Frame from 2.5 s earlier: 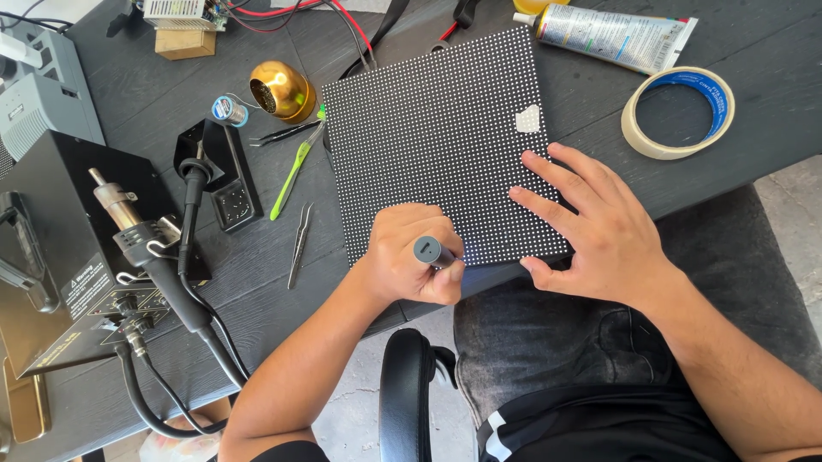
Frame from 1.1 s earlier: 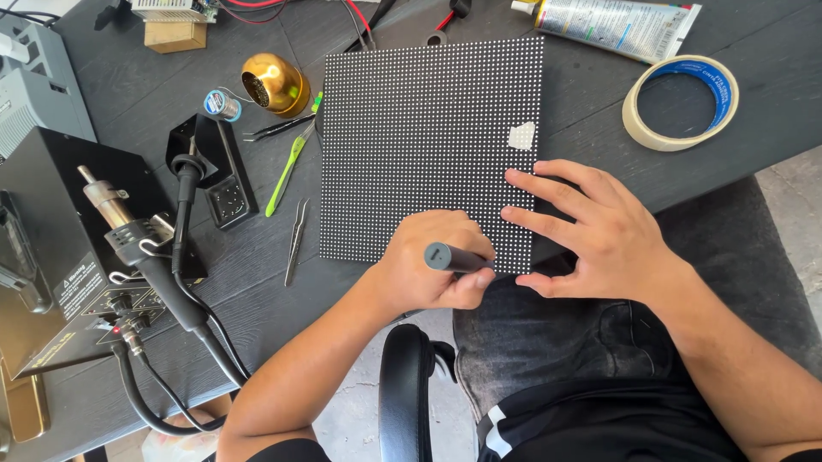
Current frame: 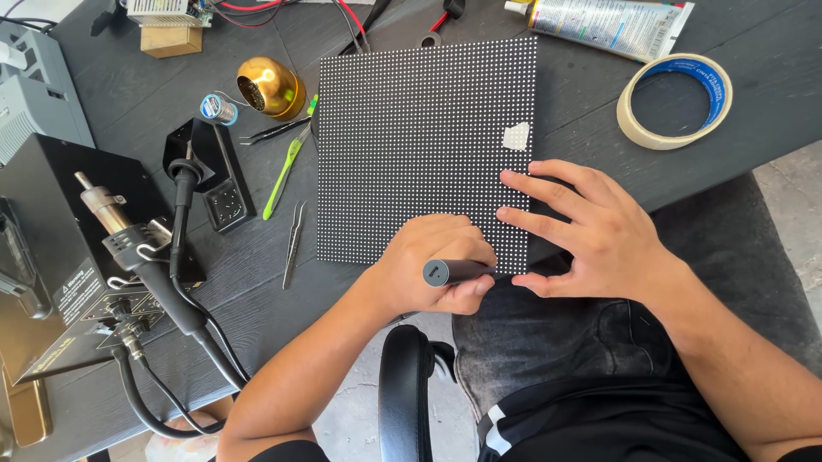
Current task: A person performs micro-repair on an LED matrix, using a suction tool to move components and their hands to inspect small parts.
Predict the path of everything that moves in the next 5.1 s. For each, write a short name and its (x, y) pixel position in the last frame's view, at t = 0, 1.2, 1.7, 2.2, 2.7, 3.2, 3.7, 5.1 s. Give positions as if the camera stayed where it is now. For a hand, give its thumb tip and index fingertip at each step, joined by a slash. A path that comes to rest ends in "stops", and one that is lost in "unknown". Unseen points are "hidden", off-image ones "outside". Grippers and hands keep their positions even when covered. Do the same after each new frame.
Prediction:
left hand: (492, 274)/(484, 269) (496, 277)/(486, 268) (492, 274)/(487, 267) (491, 277)/(486, 269) (492, 273)/(485, 270) (491, 278)/(486, 270) (493, 277)/(488, 269) (504, 282)/(504, 271)

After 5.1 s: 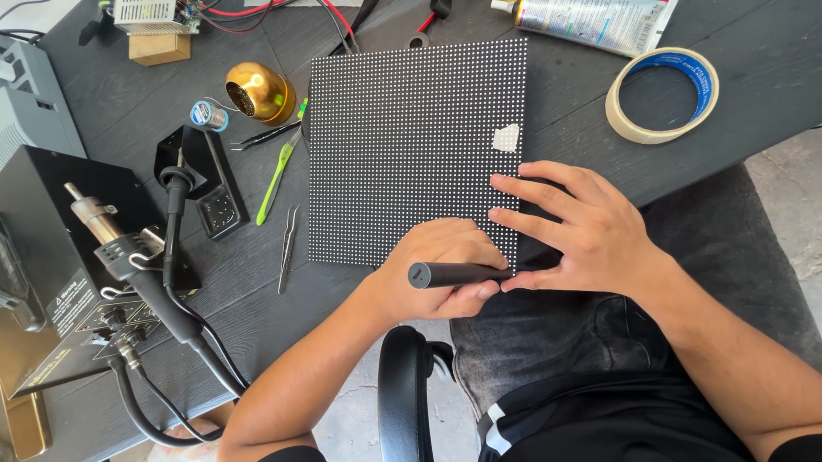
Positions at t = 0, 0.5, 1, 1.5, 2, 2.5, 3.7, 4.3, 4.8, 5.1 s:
gray pen-shaped tool: (457, 273) (464, 279) (467, 280) (471, 277) (470, 277) (467, 276) (464, 277) (444, 246) (443, 203) (485, 174)
left hand: (495, 282)/(496, 271) (500, 283)/(497, 274) (505, 284)/(499, 276) (507, 284)/(499, 272) (506, 283)/(501, 277) (505, 282)/(500, 276) (503, 281)/(498, 276) (485, 263)/(490, 252) (485, 220)/(493, 213) (525, 199)/(521, 198)
right hand: (498, 286)/(492, 212) (496, 282)/(496, 212) (496, 279)/(494, 212) (494, 272)/(494, 212) (494, 272)/(494, 212) (495, 274)/(494, 214) (495, 280)/(495, 212) (494, 285)/(494, 209) (509, 267)/(512, 184) (516, 260)/(520, 172)

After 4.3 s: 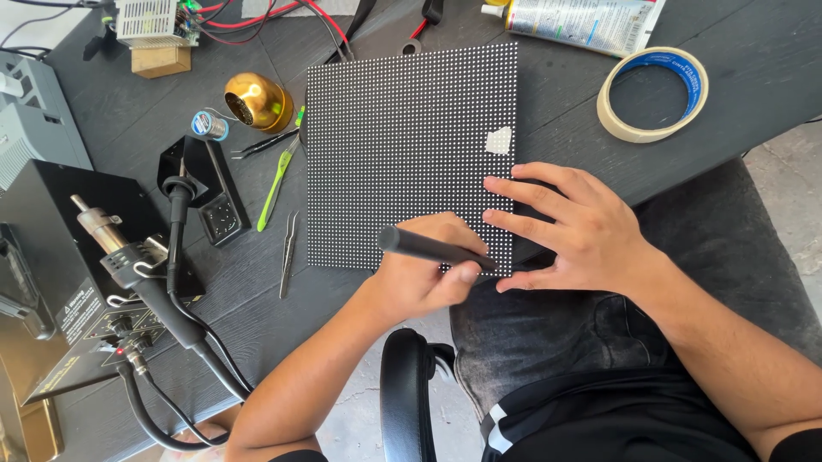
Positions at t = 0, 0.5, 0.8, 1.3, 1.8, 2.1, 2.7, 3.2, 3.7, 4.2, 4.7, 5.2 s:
gray pen-shaped tool: (437, 250) (434, 208) (474, 179) (475, 198) (479, 201) (487, 213) (488, 206) (487, 206) (486, 206) (488, 210) (491, 217) (488, 218)
left hand: (476, 266)/(483, 255) (475, 224)/(484, 216) (513, 203)/(511, 202) (515, 214)/(515, 213) (520, 216)/(518, 212) (526, 221)/(516, 220) stops
right hand: (489, 287)/(486, 212) (503, 269)/(503, 188) (511, 262)/(510, 176) (506, 255)/(501, 172) (508, 259)/(505, 172) (511, 260)/(500, 174) (510, 261)/(497, 191) (511, 263)/(497, 191) (509, 261)/(497, 195) stops

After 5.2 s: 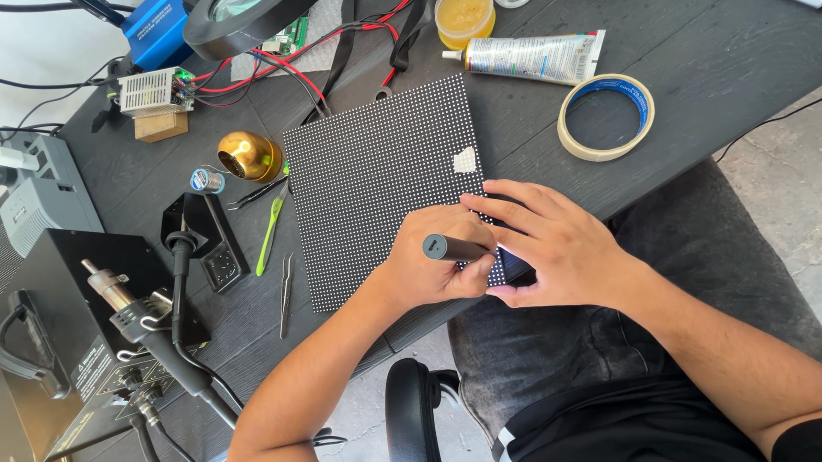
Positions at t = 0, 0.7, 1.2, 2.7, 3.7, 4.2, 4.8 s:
gray pen-shaped tool: (456, 249) (438, 225) (440, 228) (443, 238) (438, 230) (434, 225) (431, 223)
left hand: (492, 253)/(484, 249) (467, 239)/(459, 245) (469, 241)/(461, 246) (473, 248)/(469, 249) (471, 244)/(469, 248) (467, 241)/(470, 246) (465, 240)/(467, 246)
right hand: (493, 284)/(470, 226) (488, 287)/(467, 223) (489, 286)/(465, 222) (482, 284)/(487, 258) (483, 287)/(477, 242) stops

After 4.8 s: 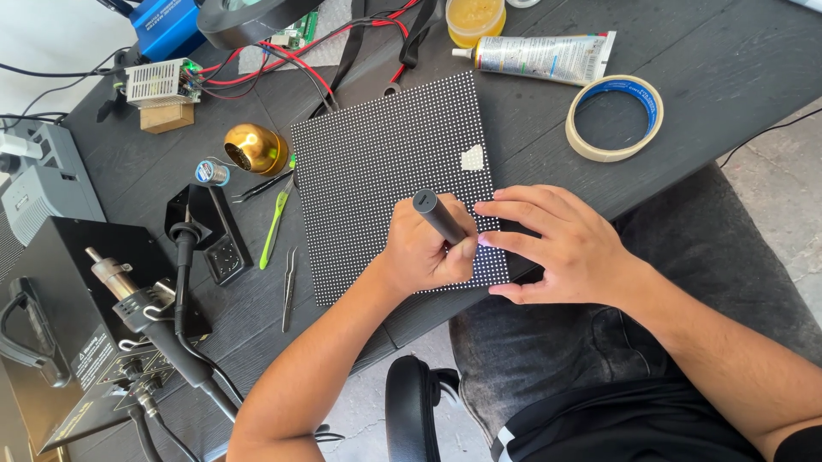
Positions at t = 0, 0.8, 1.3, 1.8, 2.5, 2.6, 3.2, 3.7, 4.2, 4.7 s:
gray pen-shaped tool: (441, 218) (390, 163) (368, 136) (355, 125) (340, 124) (333, 125) (329, 123) (330, 125) (343, 130) (256, 196)
left hand: (474, 236)/(476, 242) (413, 171)/(439, 188) (390, 137)/(418, 143) (375, 130)/(379, 117) (352, 125)/(365, 117) (334, 122)/(351, 116) (317, 114)/(343, 108) (325, 109)/(354, 110) (368, 144)/(367, 145) (272, 203)/(255, 197)

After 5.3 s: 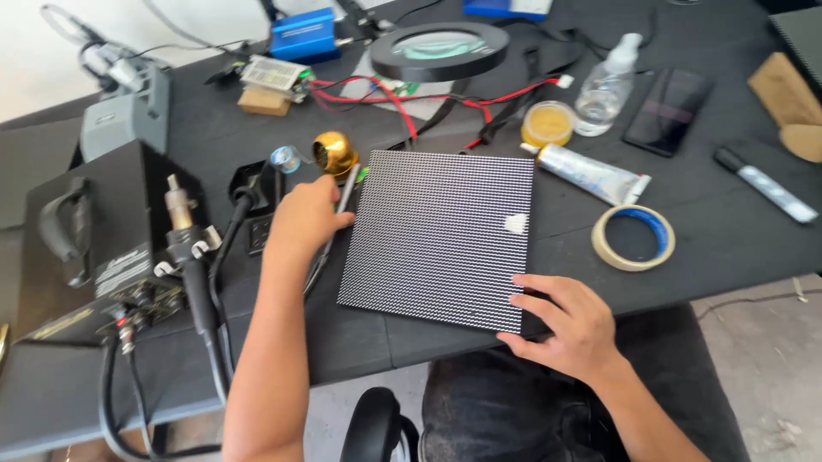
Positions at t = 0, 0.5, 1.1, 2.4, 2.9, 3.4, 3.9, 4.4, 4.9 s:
left hand: (350, 219)/(334, 201) (449, 225)/(447, 219) (484, 271)/(473, 256) (488, 244)/(489, 239) (488, 243)/(488, 234) (488, 236)/(485, 233) (479, 235)/(475, 236) (476, 233)/(470, 235) (479, 233)/(468, 235)
right hand: (499, 327)/(514, 301) (503, 325)/(515, 298) (496, 324)/(512, 300) (514, 321)/(527, 297) (517, 318)/(529, 300) (517, 316)/(524, 299) (506, 315)/(513, 297) (509, 311)/(511, 300) (508, 308)/(510, 299)

